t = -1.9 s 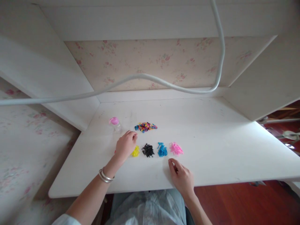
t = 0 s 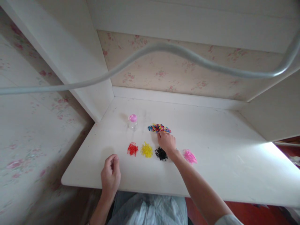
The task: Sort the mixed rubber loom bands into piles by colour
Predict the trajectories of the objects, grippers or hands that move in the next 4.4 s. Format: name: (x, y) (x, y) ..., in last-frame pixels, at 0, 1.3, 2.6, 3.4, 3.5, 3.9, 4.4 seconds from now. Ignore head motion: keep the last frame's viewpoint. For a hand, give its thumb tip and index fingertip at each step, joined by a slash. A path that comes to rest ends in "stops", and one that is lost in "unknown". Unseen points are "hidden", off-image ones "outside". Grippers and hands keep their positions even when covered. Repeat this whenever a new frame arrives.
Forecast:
blue loom band: (158, 133) (177, 143) hidden hidden hidden hidden hidden
left hand: (117, 158)/(116, 156) (121, 159)/(120, 157) (172, 144)/(169, 145) (162, 131)/(161, 132) (162, 130)/(160, 132) (161, 127)/(158, 130) (157, 128)/(155, 130)
right hand: (159, 134)/(159, 135) (181, 144)/(179, 145) (193, 171)/(187, 168) stops

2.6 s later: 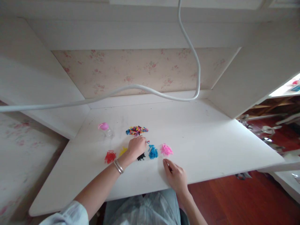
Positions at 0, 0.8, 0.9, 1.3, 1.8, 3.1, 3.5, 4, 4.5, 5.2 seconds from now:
left hand: (146, 142)/(145, 144) (137, 132)/(137, 134) (137, 132)/(137, 134) (135, 129)/(134, 132) (131, 131)/(130, 133) (105, 157)/(106, 156) (102, 159)/(104, 158) (94, 168)/(95, 174) (94, 169)/(92, 180) (93, 170)/(91, 181)

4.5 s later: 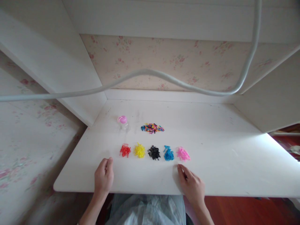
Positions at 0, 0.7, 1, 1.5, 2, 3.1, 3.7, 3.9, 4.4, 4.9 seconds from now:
left hand: (111, 160)/(109, 171) (111, 161)/(108, 171) (108, 166)/(107, 176) (109, 167)/(109, 175) (110, 167)/(110, 174) (114, 166)/(114, 171) (131, 152)/(132, 154) (144, 144)/(143, 146) (157, 135)/(154, 135) (156, 132)/(154, 133)
right hand: (180, 169)/(178, 167) (180, 169)/(178, 167) (169, 156)/(167, 155) (145, 131)/(145, 130) (146, 129)/(146, 130) (174, 157)/(172, 155) (175, 158)/(173, 156) stops

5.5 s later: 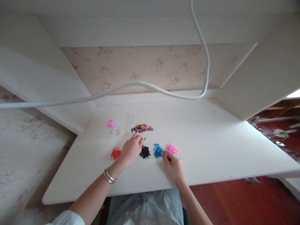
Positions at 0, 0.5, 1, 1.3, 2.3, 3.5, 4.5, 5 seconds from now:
black loom band: (145, 139) (143, 148) hidden hidden hidden hidden hidden hidden
left hand: (143, 140)/(142, 141) (141, 150)/(142, 153) (106, 163)/(106, 162) (102, 167)/(102, 166) (101, 168)/(103, 166) (106, 168)/(106, 166) (138, 133)/(137, 133) (137, 131)/(137, 131)
right hand: (163, 154)/(161, 153) (163, 154)/(161, 154) (153, 149)/(152, 149) (134, 137)/(135, 134) (130, 131)/(131, 129) (160, 151)/(162, 149) (167, 161)/(165, 157) (168, 161)/(164, 158)

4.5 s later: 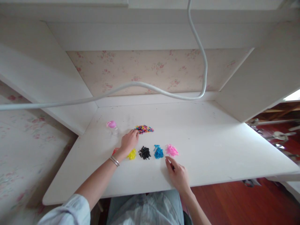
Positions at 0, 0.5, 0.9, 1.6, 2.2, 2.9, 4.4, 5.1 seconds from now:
red loom band: hidden hidden (137, 132) (114, 150) hidden hidden hidden hidden
left hand: (138, 134)/(138, 134) (138, 132)/(138, 132) (136, 132)/(137, 132) (114, 153)/(114, 152) (104, 165)/(105, 162) (102, 169)/(103, 166) (126, 147)/(127, 147) (131, 133)/(130, 134)
right hand: (167, 161)/(165, 159) (168, 162)/(165, 159) (168, 162)/(165, 160) (166, 163)/(164, 160) (156, 153)/(155, 152) (135, 136)/(138, 138) (169, 162)/(169, 162) (168, 165)/(167, 163)

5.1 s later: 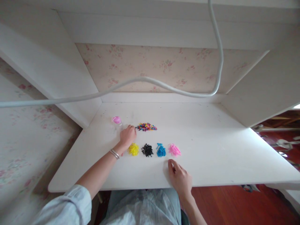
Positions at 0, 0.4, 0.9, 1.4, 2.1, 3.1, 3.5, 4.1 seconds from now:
black loom band: (136, 128) (136, 136) (145, 146) hidden hidden hidden hidden hidden
blue loom band: hidden hidden hidden hidden (156, 128) (160, 130) (163, 145) hidden
left hand: (135, 129)/(134, 131) (134, 137)/(134, 138) (145, 147)/(144, 151) (120, 150)/(121, 150) (111, 158)/(112, 157) (112, 156)/(113, 156) (113, 157)/(113, 155) (120, 155)/(121, 154)
right hand: (171, 164)/(169, 162) (171, 164)/(168, 162) (171, 164)/(168, 162) (170, 161)/(168, 161) (158, 131)/(158, 129) (163, 131)/(162, 133) (165, 145)/(163, 148) (176, 153)/(174, 154)

